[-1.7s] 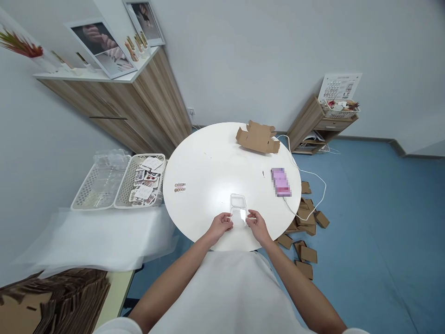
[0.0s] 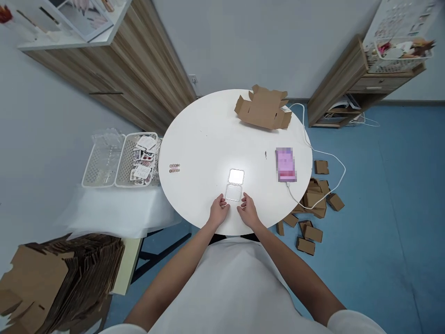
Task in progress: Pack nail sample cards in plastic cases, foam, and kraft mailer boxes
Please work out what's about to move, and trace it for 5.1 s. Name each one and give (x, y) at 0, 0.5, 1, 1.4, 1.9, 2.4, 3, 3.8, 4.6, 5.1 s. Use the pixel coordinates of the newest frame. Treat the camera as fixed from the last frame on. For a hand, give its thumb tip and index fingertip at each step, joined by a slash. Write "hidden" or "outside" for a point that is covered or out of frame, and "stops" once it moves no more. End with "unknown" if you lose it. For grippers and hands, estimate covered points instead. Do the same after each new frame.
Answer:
nail sample card: (175, 168) (175, 168) (175, 168) (175, 168) (175, 170) (173, 170) (174, 198) (223, 201) (234, 192) (235, 192)
left hand: (229, 205)/(223, 195) (217, 214)/(215, 203) (164, 211)/(166, 201) (164, 186)/(164, 175) (173, 176)/(172, 163) (171, 177)/(170, 165) (169, 206)/(171, 188) (215, 209)/(220, 193) (226, 200)/(231, 185) (226, 201)/(227, 183)
right hand: (240, 208)/(244, 193) (238, 208)/(246, 194) (195, 210)/(202, 198) (185, 188)/(187, 178) (181, 175)/(182, 163) (180, 175)/(179, 165) (180, 205)/(181, 189) (228, 211)/(231, 196) (238, 201)/(241, 188) (238, 201)/(242, 187)

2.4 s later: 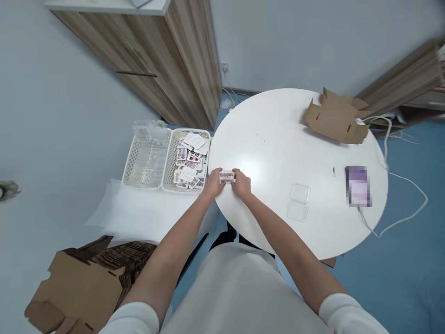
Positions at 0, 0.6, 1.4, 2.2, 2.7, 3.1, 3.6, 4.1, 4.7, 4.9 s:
clear hinged plastic case: (298, 205) (298, 205) (298, 205) (298, 205) (298, 205) (296, 207) (283, 209) (272, 213) (270, 220) (272, 222)
nail sample card: (227, 176) (240, 213) (292, 221) (297, 209) (299, 210) (294, 212) (281, 213) (271, 218) (270, 221) (271, 223)
left hand: (225, 184)/(223, 170) (232, 221)/(235, 201) (281, 228)/(288, 211) (287, 217)/(292, 201) (288, 218)/(289, 198) (287, 214)/(289, 207) (274, 215)/(270, 202) (262, 220)/(261, 206) stops
right hand: (234, 183)/(233, 172) (245, 222)/(247, 203) (296, 232)/(301, 216) (301, 220)/(304, 205) (304, 221)/(306, 205) (305, 217)/(301, 205) (294, 218)/(292, 206) (286, 206)/(283, 198) (286, 223)/(282, 214) (285, 226)/(282, 218)

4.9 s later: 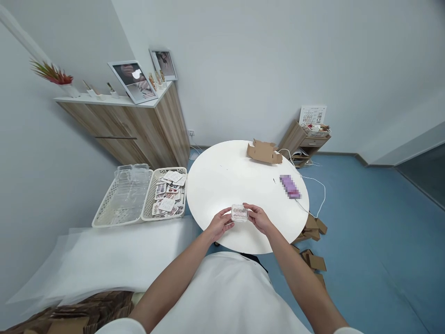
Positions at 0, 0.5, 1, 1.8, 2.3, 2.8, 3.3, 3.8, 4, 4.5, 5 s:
clear hinged plastic case: (239, 213) (238, 215) (243, 217) (244, 217) (248, 214) (248, 216) (225, 214) (203, 202) (202, 196) (200, 192) (200, 193)
nail sample card: (239, 214) (238, 215) (243, 217) (244, 218) (247, 215) (248, 217) (225, 216) (203, 203) (202, 198) hidden hidden
left hand: (232, 215)/(231, 209) (233, 220)/(230, 211) (237, 223)/(233, 213) (239, 225)/(239, 224) (244, 222)/(242, 221) (244, 224)/(240, 220) (223, 224)/(216, 218) (201, 208)/(196, 203) (201, 202)/(197, 197) (199, 199)/(195, 193) (199, 200)/(194, 193)
right hand: (248, 211)/(245, 208) (248, 213)/(246, 207) (251, 222)/(253, 221) (251, 222)/(254, 222) (257, 219)/(256, 218) (255, 220)/(256, 218) (232, 216)/(232, 213) (210, 205)/(210, 201) (208, 202)/(209, 196) (205, 198)/(203, 194) (204, 200)/(208, 192)

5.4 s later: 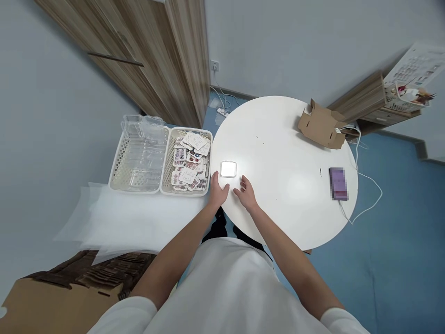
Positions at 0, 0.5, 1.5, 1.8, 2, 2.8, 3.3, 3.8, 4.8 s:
kraft mailer box: (59, 309) (59, 309) (59, 309) (80, 306) (74, 308) outside (90, 312) (154, 259) (280, 205)
left hand: (227, 185)/(218, 172) (224, 221)/(221, 212) outside outside outside outside outside outside (260, 220)/(257, 211)
right hand: (236, 190)/(243, 176) (247, 217)/(244, 208) (111, 294)/(105, 284) (102, 292)/(104, 284) (87, 297)/(93, 287) outside/(100, 329) (109, 319)/(113, 292) (198, 258)/(195, 244) (323, 226)/(312, 225)

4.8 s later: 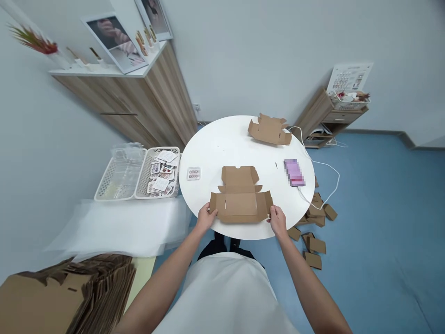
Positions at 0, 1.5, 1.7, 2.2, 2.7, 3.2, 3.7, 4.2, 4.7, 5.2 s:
kraft mailer box: (241, 198) (244, 188) (245, 191) (244, 192) (245, 191) (243, 191) (239, 190) stops
left hand: (217, 210)/(216, 203) (231, 212)/(235, 213) (234, 216)/(237, 217) (234, 217)/(237, 217) (234, 220)/(236, 212) (228, 214)/(225, 197) (229, 212)/(232, 185) (236, 211)/(236, 187) (217, 205)/(213, 195) (212, 198)/(213, 193)
right hand: (272, 206)/(267, 209) (262, 182)/(259, 178) (263, 183)/(260, 180) (262, 180)/(259, 179) (260, 180)/(261, 174) (260, 185)/(257, 182) (257, 191)/(252, 189) (248, 214)/(245, 188) stops

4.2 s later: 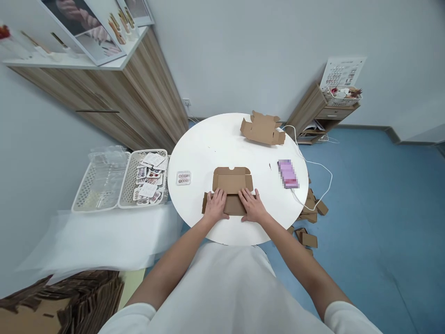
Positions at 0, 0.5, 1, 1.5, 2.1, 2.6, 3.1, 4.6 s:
left hand: (229, 217)/(229, 192) (209, 212)/(205, 200) (204, 204)/(205, 198) (214, 208)/(212, 203) (211, 208)/(209, 202) (211, 209)/(212, 203) (222, 224)/(216, 192) (226, 213)/(223, 203)
right hand: (242, 220)/(239, 193) (242, 217)/(238, 193) (240, 217)/(237, 193) (240, 216)/(235, 192) (238, 226)/(234, 197) (239, 223)/(234, 196) (239, 224)/(234, 197) (257, 207)/(258, 203)

